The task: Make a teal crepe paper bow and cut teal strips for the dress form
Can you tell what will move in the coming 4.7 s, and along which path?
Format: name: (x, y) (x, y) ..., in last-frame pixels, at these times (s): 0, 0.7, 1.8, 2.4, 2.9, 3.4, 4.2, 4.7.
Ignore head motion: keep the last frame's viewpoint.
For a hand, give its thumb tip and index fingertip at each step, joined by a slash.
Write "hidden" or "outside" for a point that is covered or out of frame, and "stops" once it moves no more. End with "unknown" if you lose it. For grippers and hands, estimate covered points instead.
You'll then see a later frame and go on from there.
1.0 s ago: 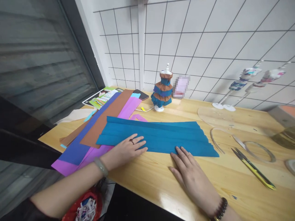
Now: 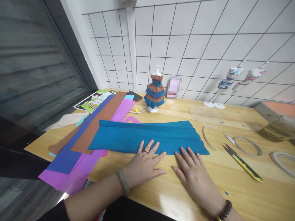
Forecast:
teal crepe paper sheet: (147, 137) (146, 136) (150, 140) (157, 142) (162, 144) stops
left hand: (166, 174)/(167, 154) (165, 174)/(166, 154) (117, 150)/(117, 136) (104, 143)/(105, 135) (125, 163)/(122, 159) (120, 161)/(117, 160) (112, 167)/(115, 149) (113, 168)/(115, 151)
right hand: (173, 168)/(175, 153) (178, 166)/(184, 150) (168, 174)/(169, 152) (183, 169)/(180, 150) (188, 163)/(185, 149) stops

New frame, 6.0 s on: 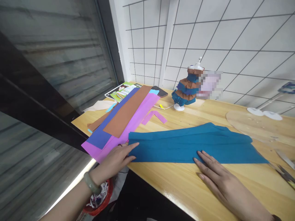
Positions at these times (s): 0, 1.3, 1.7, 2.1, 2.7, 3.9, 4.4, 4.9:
teal crepe paper sheet: (188, 145) (187, 146) (188, 146) (187, 146) (186, 146) (184, 145) (180, 145) (178, 145)
left hand: (135, 158)/(139, 144) (169, 186)/(166, 161) (188, 193)/(177, 162) (181, 190)/(171, 163) (169, 189)/(163, 161) (175, 192)/(166, 162) (172, 186)/(167, 161) (168, 184)/(166, 162)
right hand: (199, 178)/(193, 159) (188, 176)/(182, 162) (187, 180)/(181, 162) (178, 178)/(174, 161) (173, 177)/(169, 163) (184, 173)/(179, 161) (220, 170)/(216, 162) (248, 168)/(245, 160)

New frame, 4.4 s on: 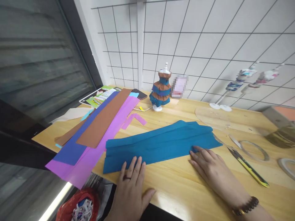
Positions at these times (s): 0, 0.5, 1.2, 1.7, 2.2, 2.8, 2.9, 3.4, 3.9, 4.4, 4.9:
teal crepe paper sheet: (159, 145) (158, 145) (159, 145) (163, 150) (163, 150) (162, 150) (160, 151) (160, 149) (165, 134) (179, 138) (177, 133)
left hand: (152, 188)/(147, 164) (149, 187)/(147, 164) (149, 186)/(147, 164) (150, 187)/(147, 164) (150, 188)/(147, 165) (125, 188)/(125, 169) (121, 190)/(122, 172) (155, 151)/(153, 138) (161, 135)/(162, 136) (178, 130)/(180, 130) (178, 130)/(177, 123)
right hand: (192, 162)/(190, 154) (213, 154)/(210, 148) (216, 152)/(217, 142) (169, 185)/(163, 162) (203, 164)/(201, 158) (207, 151)/(203, 144) (207, 147)/(201, 139) (201, 139)/(197, 130) (215, 134)/(213, 128) (194, 137)/(189, 133) (183, 154)/(179, 144)

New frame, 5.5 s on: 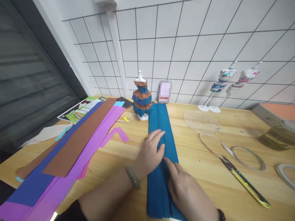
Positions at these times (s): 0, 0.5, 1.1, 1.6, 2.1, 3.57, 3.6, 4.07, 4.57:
teal crepe paper sheet: (165, 146) (164, 141) (163, 141) (164, 142) (164, 144) (169, 156) (169, 156) (177, 150) (178, 151)
left hand: (162, 145)/(165, 131) (164, 152)/(168, 144) (164, 151)/(167, 145) (164, 152)/(168, 145) (166, 152)/(168, 146) (160, 140)/(172, 142) (161, 140)/(172, 142) (165, 143)/(164, 151) (172, 157)/(176, 148)
right hand: (175, 178)/(163, 159) (175, 171)/(170, 156) (173, 173)/(167, 157) (173, 173)/(165, 154) (179, 169)/(175, 150) (175, 158)/(167, 167) (177, 157)/(168, 166) (189, 156)/(191, 144) (195, 145)/(188, 140)

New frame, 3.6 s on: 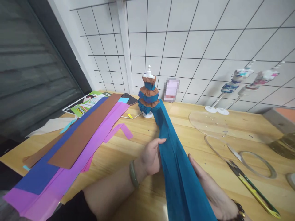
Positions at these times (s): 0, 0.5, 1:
teal crepe paper sheet: (176, 157) (183, 151) (184, 151)
left hand: (167, 140)/(179, 142) (171, 143)/(169, 151) (177, 158)/(182, 148)
right hand: (183, 158)/(174, 166) (196, 158)/(199, 145) (202, 146)/(194, 141)

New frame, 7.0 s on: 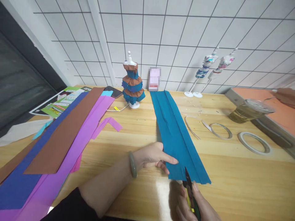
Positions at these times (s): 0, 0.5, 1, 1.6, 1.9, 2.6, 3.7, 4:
yellow and black snip scissors: hidden hidden (190, 192) (189, 186) (188, 184) (188, 183) (188, 181) (187, 179)
left hand: (180, 165)/(178, 162) (179, 165)/(177, 161) (179, 167)/(174, 162) (182, 169)/(182, 165) (183, 169)/(182, 164) (183, 168)/(183, 164) (180, 160)/(183, 150) (180, 161)/(183, 150)

